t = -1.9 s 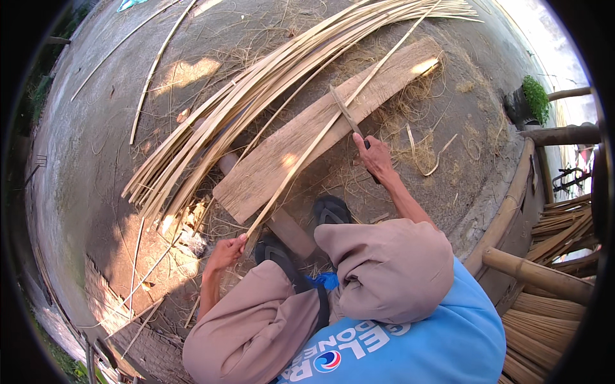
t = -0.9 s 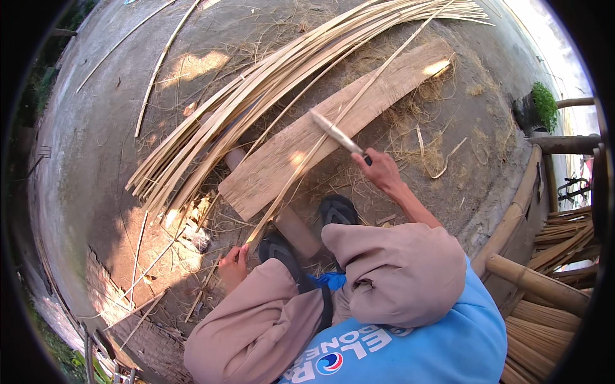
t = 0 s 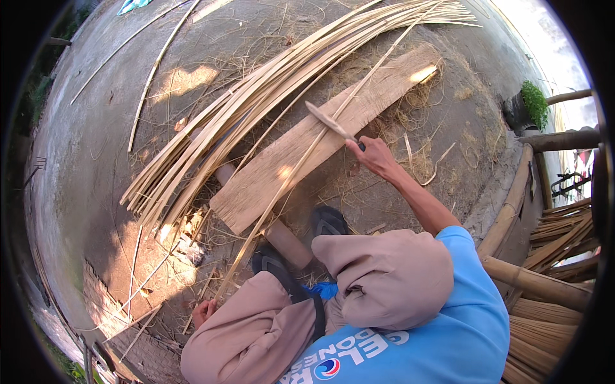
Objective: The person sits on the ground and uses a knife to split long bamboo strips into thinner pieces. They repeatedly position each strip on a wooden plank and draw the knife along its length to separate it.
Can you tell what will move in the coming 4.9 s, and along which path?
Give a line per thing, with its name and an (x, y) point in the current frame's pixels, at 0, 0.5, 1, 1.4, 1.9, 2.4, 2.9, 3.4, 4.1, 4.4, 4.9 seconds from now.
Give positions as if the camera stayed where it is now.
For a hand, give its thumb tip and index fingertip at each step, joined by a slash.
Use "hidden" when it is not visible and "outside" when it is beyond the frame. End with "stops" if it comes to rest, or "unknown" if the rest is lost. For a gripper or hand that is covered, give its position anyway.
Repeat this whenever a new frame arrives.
large knife with black handle: (341, 132) (352, 116) (387, 101) (375, 94) (393, 108) (369, 121) (362, 142) (381, 127) (307, 194) (380, 117) (392, 116)
long bamboo strip with one dark side: (317, 140) (308, 151) (317, 148) (312, 157) (309, 145) (329, 133) (340, 124) (349, 117) (341, 119) (341, 119) (347, 118)
left hand: (214, 300)/(217, 309) (189, 320)/(193, 334) (181, 304)/(180, 322) (177, 318)/(174, 334) (200, 288)/(205, 303) (238, 252)/(241, 263) (264, 225)/(264, 242) stops
right hand: (347, 143)/(365, 154) (353, 124)/(364, 138) (388, 108)/(399, 125) (380, 103)/(394, 119) (393, 114)/(399, 134) (368, 131)/(382, 147) (362, 151)/(372, 166) (380, 134)/(385, 154) (323, 201)/(338, 200) (376, 124)/(381, 147) (374, 126)/(381, 144)

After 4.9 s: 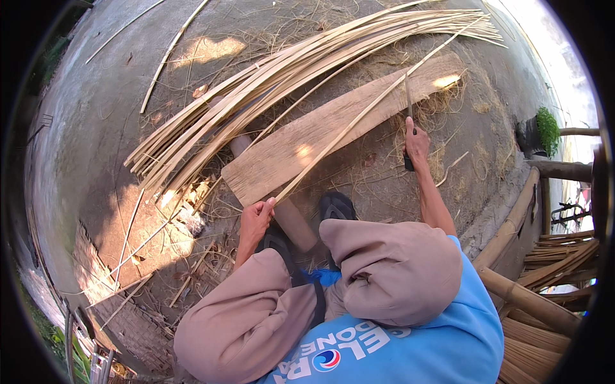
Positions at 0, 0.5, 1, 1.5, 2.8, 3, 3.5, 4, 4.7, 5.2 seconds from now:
large knife with black handle: (410, 113) (398, 119) (382, 123) (400, 110) (306, 164) (294, 173) (312, 150) (311, 154) (271, 220) (323, 144)
long bamboo strip with one dark side: (368, 108) (367, 112) (363, 114) (349, 103) (352, 102) (352, 101) (352, 100) (350, 100) (350, 101) (354, 104)
left hand: (272, 198)/(271, 216) (281, 202)/(276, 210) (283, 204)/(274, 213) (272, 199)/(264, 205) (353, 104)/(346, 109) (354, 104)/(347, 108) (357, 104)/(351, 105) (354, 106)/(352, 104) (353, 105)/(347, 104) (353, 106)/(350, 110)
right hand: (392, 120)/(395, 139) (390, 129)/(394, 148) (382, 133)/(389, 152) (397, 121)/(409, 137) (326, 185)/(330, 193) (316, 197)/(316, 197) (316, 195)/(316, 191) (323, 195)/(323, 199) (305, 226)/(301, 216) (327, 182)/(327, 181)

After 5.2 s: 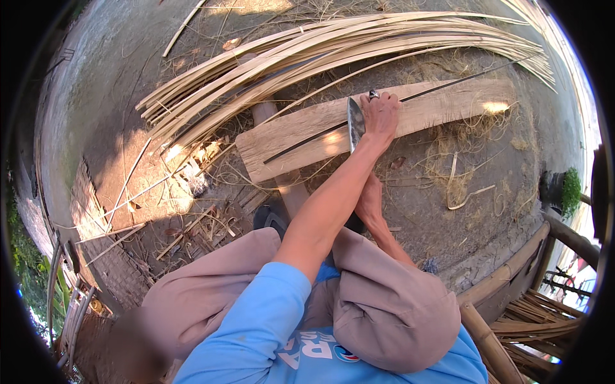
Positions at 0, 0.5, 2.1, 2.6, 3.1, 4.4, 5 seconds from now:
large knife with black handle: (357, 134) (309, 170) (331, 133) (351, 146) (344, 157) (372, 158) (448, 127)
long bamboo strip with one dark side: (400, 101) (400, 101) (410, 114) (407, 130) (399, 140) (400, 114) (400, 129)
left hand: (399, 103)/(394, 105) (393, 105)/(395, 105) (412, 130)/(403, 118) (300, 189)/(295, 195) (284, 127)/(292, 135) (277, 187)/(267, 194) (255, 207)/(251, 220)
right hand: (349, 176)/(349, 173) (326, 194)/(331, 186) (312, 157)/(313, 158) (330, 164)/(330, 164) (324, 173)/(325, 173) (380, 175)/(395, 181) (441, 134)/(443, 148)

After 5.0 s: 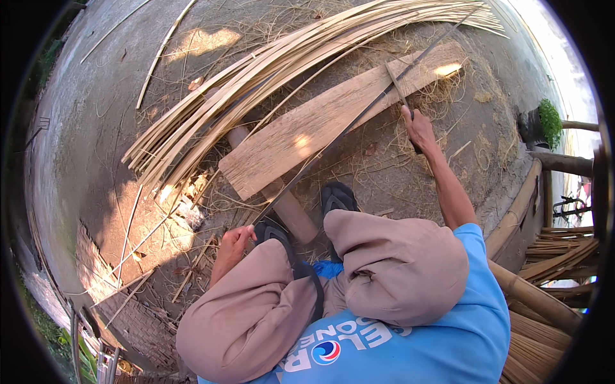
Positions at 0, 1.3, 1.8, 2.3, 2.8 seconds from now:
large knife with black handle: (403, 100) (350, 130) (303, 168) (356, 119) (299, 185)
long bamboo strip with one dark side: (357, 117) (383, 102) (346, 103) (333, 117) (337, 114)
left hand: (250, 228)/(250, 241) (293, 199)/(290, 212) (265, 205)/(261, 220) (224, 250)/(218, 267) (247, 219)/(243, 230)
right hand: (397, 108)/(405, 121) (359, 148)/(368, 149) (325, 182)/(336, 180) (368, 135)/(381, 144) (329, 183)/(342, 181)

